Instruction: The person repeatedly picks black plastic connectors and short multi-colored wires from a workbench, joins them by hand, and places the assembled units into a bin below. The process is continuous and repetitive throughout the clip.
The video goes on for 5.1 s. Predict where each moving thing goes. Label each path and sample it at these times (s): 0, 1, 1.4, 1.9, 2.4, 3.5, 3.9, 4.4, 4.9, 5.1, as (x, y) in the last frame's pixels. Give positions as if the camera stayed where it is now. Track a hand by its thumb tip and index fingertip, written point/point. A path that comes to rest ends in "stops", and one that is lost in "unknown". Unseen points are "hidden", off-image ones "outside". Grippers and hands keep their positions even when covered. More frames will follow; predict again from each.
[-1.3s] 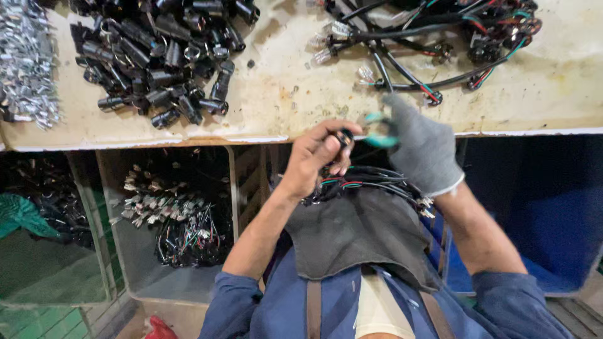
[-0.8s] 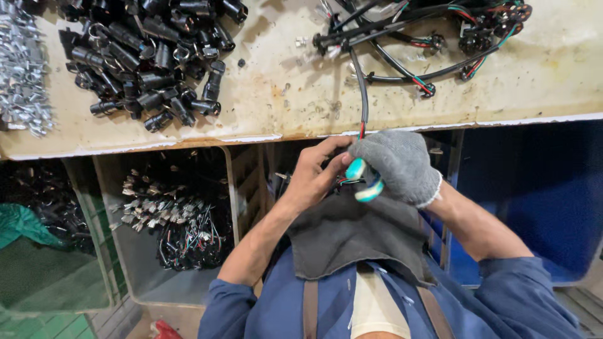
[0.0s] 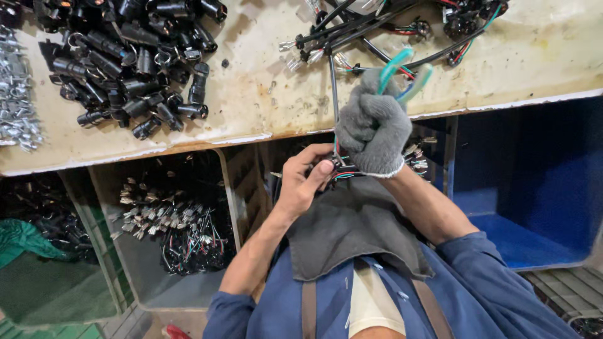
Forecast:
teal-handled pliers: (403, 78) (394, 78) (420, 109) (370, 147) (368, 64) (415, 61) (385, 130) (380, 132) (528, 120) (463, 127)
black plastic connector: (192, 111) (249, 130) (273, 138) (323, 164) (323, 194) hidden hidden hidden hidden hidden
black plastic connector: (198, 85) (198, 85) (198, 85) (198, 85) (198, 85) (336, 145) (337, 155) (331, 164) (330, 169) (331, 177)
black cable with colored leads: (375, 53) (373, 45) (352, 62) (322, 87) (323, 104) hidden hidden hidden hidden hidden
black cable with colored leads: hidden hidden hidden hidden hidden (328, 63) (299, 95) (303, 96) (296, 110) (298, 118)
left hand: (333, 165)/(336, 146) (230, 137)/(231, 120) (265, 137)/(270, 115) (335, 166)/(334, 147) (354, 198)/(355, 162) (337, 158)/(339, 134) (344, 163)/(342, 140) (344, 171)/(343, 146) (345, 176)/(344, 151) (344, 184)/(342, 158)
right hand: (370, 104)/(378, 100) (406, 86)/(412, 66) (367, 134)/(376, 127) (346, 153)/(347, 143) (337, 79)/(343, 54) (382, 83)/(386, 62) (351, 152)/(351, 134) (352, 154)/(351, 133) (423, 138)/(407, 141) (436, 132)/(401, 155)

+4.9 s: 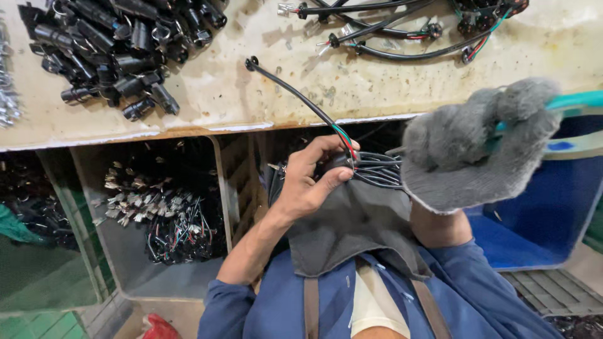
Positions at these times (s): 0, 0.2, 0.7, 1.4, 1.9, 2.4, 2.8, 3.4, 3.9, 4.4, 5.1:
teal-handled pliers: (556, 122) (484, 126) (526, 99) (419, 40) (387, 108) (379, 100) (408, 185) (471, 137) (370, 11) (374, 106) (387, 93)
black plastic connector: (337, 163) (337, 172) (352, 182) hidden hidden hidden hidden hidden hidden hidden hidden
black plastic connector: (165, 99) (165, 99) (165, 99) (165, 99) (202, 86) (331, 149) (339, 152) (334, 163) hidden hidden hidden
black plastic connector: (139, 107) (139, 107) (139, 107) (139, 107) (139, 107) (139, 107) (139, 107) (139, 107) (139, 107) (135, 102) (337, 138)
black cable with colored leads: (303, 99) (307, 107) (329, 116) hidden hidden hidden hidden hidden hidden hidden hidden
black cable with colored leads: hidden hidden hidden hidden (361, 42) (362, 39) (349, 80) (342, 84) (464, 232) hidden hidden
black cable with colored leads: hidden hidden hidden hidden hidden hidden hidden hidden hidden (331, 36) (338, 47)
left hand: (351, 171)/(350, 144) (349, 179)/(348, 153) (357, 191)/(368, 163) (286, 149)/(285, 129) (227, 95)/(193, 82) (338, 153)/(339, 147) (342, 156)/(350, 142) (351, 167)/(349, 148) (346, 187)/(373, 145) (150, 110)/(118, 90) (335, 152)/(319, 137)
right hand: (442, 135)/(423, 137) (456, 130)/(414, 153) (433, 141)/(418, 145) (430, 54)/(434, 25) (394, 108)/(393, 95) (391, 102)/(396, 79) (363, 153)/(365, 151) (383, 146)/(384, 143) (372, 17)/outside (394, 95)/(395, 77) (402, 92)/(407, 76)

